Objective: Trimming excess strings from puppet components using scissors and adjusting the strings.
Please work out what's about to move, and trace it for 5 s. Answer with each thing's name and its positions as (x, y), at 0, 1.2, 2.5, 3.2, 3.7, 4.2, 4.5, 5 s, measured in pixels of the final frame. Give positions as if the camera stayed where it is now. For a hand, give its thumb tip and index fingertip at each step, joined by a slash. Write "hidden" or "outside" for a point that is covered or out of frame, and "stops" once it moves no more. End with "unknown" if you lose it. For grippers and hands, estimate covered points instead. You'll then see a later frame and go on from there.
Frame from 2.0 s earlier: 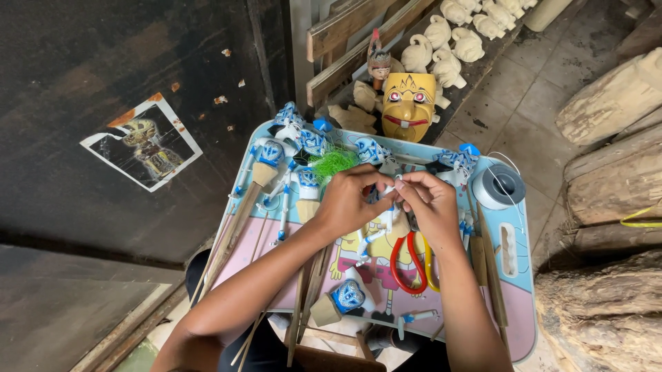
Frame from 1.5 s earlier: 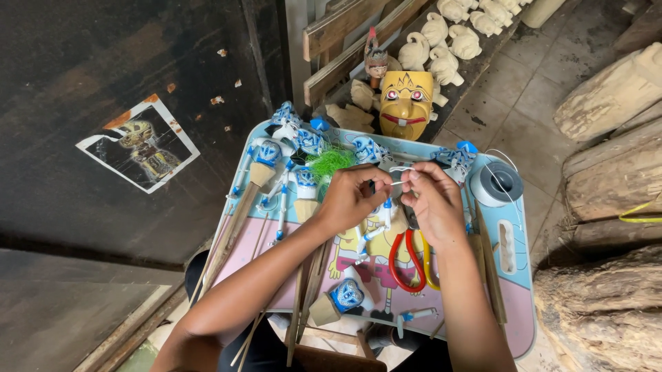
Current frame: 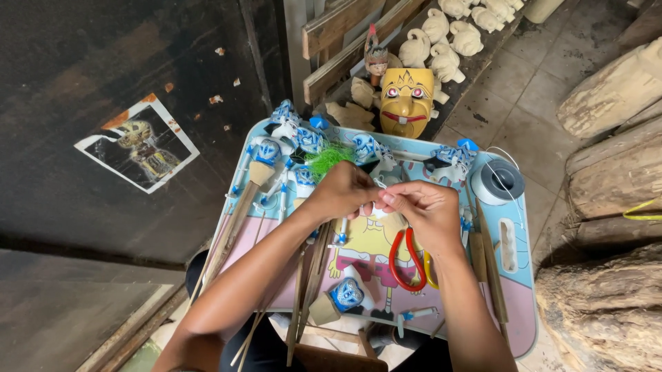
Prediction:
short white string: (381, 187) (379, 178) (379, 173) (380, 171) (381, 173) (380, 172) stops
left hand: (386, 199)/(378, 204) (374, 183)/(376, 183) (376, 179)/(378, 177) (375, 176)/(377, 172) (376, 179)/(377, 174) (374, 182)/(375, 174) (377, 183)/(375, 177) (364, 170)/(366, 169)
right hand: (382, 195)/(385, 190) (384, 181)/(379, 170) (384, 179)/(382, 175) (383, 176)/(400, 169) (383, 177)/(401, 174) (382, 178)/(401, 175) (382, 177)/(404, 175) (385, 179)/(407, 178)

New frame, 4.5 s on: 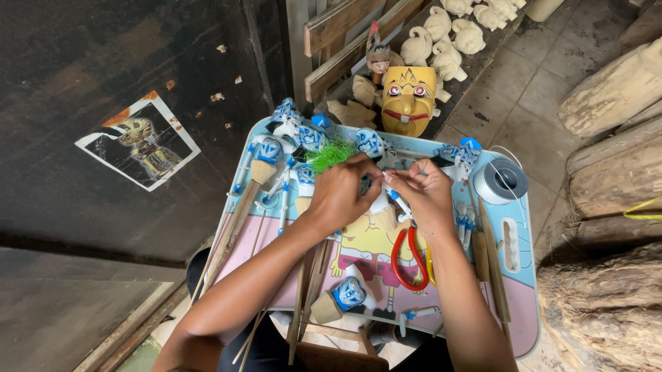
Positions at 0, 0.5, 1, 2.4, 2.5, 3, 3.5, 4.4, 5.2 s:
short white string: (384, 173) (379, 172) (382, 175) (368, 166) (368, 165) (367, 160) (367, 157) stops
left hand: (380, 183)/(379, 177) (367, 170)/(369, 168) (376, 183)/(376, 178) (356, 152)/(364, 147) (358, 152)/(364, 146) (350, 139)/(355, 134) (346, 133)/(351, 129) stops
right hand: (385, 177)/(407, 175) (389, 178)/(410, 178) (387, 179)/(407, 177) (387, 180)/(390, 176) (388, 178)/(384, 173) (386, 184)/(379, 177) (384, 184)/(379, 177) (374, 183)/(376, 175) (367, 184)/(372, 173)

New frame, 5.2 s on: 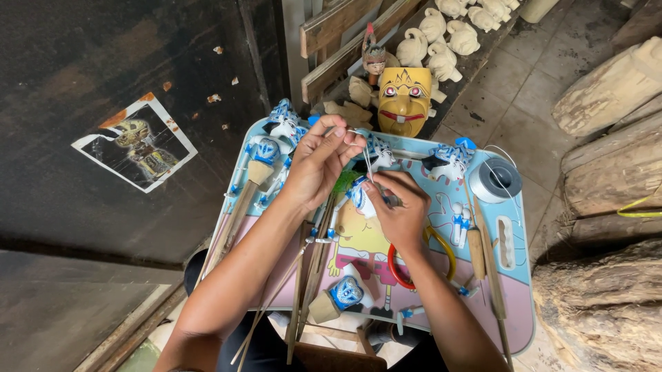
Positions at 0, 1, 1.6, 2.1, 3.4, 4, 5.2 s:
blue and white puppet torso with jointed arms: (363, 199) (362, 198) (362, 199) (363, 200) (376, 209) (379, 215) (376, 220)
short white string: (365, 154) (358, 151) (355, 150) (352, 147) (388, 176) (396, 176) (391, 176)
left hand: (339, 130)/(344, 125) (329, 122)/(333, 116) (334, 123)/(332, 110) (337, 118)/(335, 116) (382, 184)/(382, 184) (389, 194)/(389, 184) (382, 182)/(379, 179)
right hand: (362, 183)/(367, 172) (366, 183)/(368, 173) (365, 185)/(367, 179) (364, 184)/(366, 182) (390, 183)/(387, 177) (394, 178)/(392, 177) (392, 179)/(399, 167)

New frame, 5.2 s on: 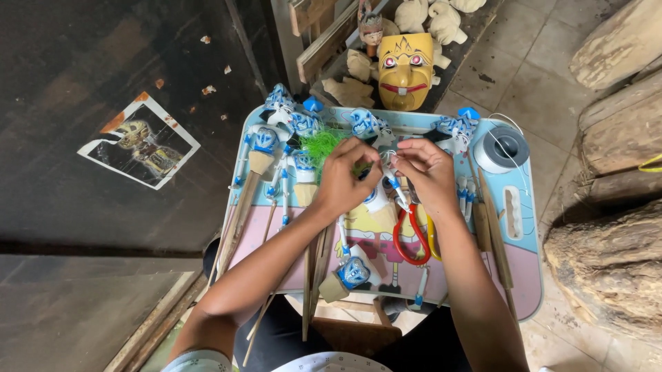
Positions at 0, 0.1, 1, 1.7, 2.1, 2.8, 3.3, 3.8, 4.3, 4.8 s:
scissors with red and yellow handles: (416, 218) (416, 218) (416, 218) (416, 218) (416, 218) (416, 218) (414, 210) (418, 207) (436, 195) (448, 205)
left hand: (381, 164)/(378, 162) (383, 169)/(382, 166) (390, 171)/(395, 161) (392, 168)/(395, 161) (397, 169)/(395, 164) (392, 168)/(395, 164) (387, 165)/(393, 161) (386, 162)/(391, 160) (385, 160)/(389, 159) (384, 162)/(396, 154)
right hand: (392, 159)/(398, 147) (391, 161)/(400, 146) (396, 154)/(405, 150) (397, 153)/(404, 147) (396, 154)/(403, 150) (400, 165)/(401, 153) (401, 223)/(419, 194) (404, 221)/(422, 195) (425, 214)/(431, 168) (434, 230)/(435, 185)

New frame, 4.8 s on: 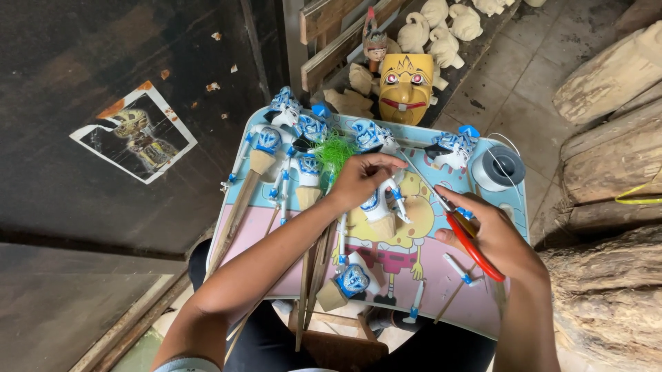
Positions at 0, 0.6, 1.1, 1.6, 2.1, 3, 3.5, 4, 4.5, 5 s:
blue and white puppet torso with jointed arms: (376, 209) (379, 211) (377, 213) (380, 209) (378, 204) (378, 208) (373, 211) (372, 208) (374, 197) (382, 193)
scissors with red and yellow handles: (453, 216) (461, 229) (453, 223) (446, 225) (443, 221) (440, 224) (444, 226) (438, 222) (434, 206) (437, 204)
left hand: (392, 169)/(405, 162) (394, 188)/(413, 160) (397, 192)/(414, 169) (397, 187)/(409, 167) (390, 170)/(397, 176) (385, 175)/(391, 189) (393, 179)/(400, 185) (378, 163)/(403, 160) (361, 131)/(395, 145) (384, 164)/(387, 156)
right hand: (439, 240)/(441, 195) (449, 253)/(438, 203) (455, 248)/(434, 204) (441, 234)/(427, 203) (439, 227)/(423, 196) (452, 242)/(418, 204) (440, 250)/(426, 202) (432, 236)/(421, 199) (443, 204)/(410, 185) (447, 203)/(421, 181)

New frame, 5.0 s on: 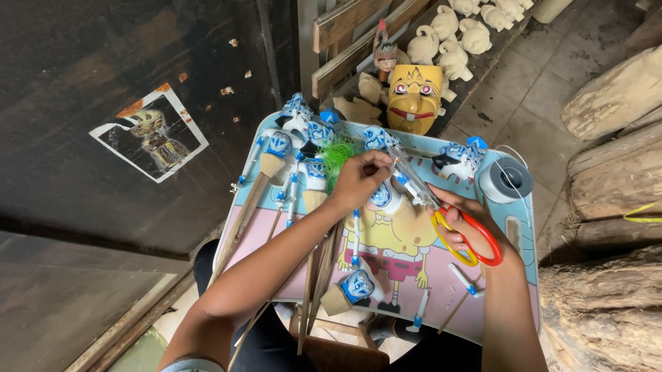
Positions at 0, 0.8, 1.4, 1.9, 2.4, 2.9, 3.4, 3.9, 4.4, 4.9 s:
blue and white puppet torso with jointed arms: (388, 199) (381, 205) (381, 206) (381, 205) (381, 211) (379, 230) (380, 221) (388, 221) stops
scissors with red and yellow handles: (443, 212) (453, 222) (451, 221) (448, 219) (427, 214) (429, 201) (424, 204) (427, 217) stops
left hand: (391, 171)/(395, 163) (393, 173)/(396, 171) (394, 177)/(396, 172) (393, 175)/(397, 172) (395, 179)/(400, 180) (406, 207)/(411, 210) (394, 187)/(408, 194) (400, 198)/(411, 182) (403, 201)/(411, 180) (404, 198)/(406, 168)
right hand: (453, 211)/(428, 188) (449, 234)/(437, 198) (441, 244)/(437, 204) (436, 232)/(432, 200) (419, 217)/(424, 183) (421, 207)/(434, 179) (420, 214)/(428, 185) (432, 194)/(421, 183) (417, 204)/(417, 196) (404, 207)/(405, 191)

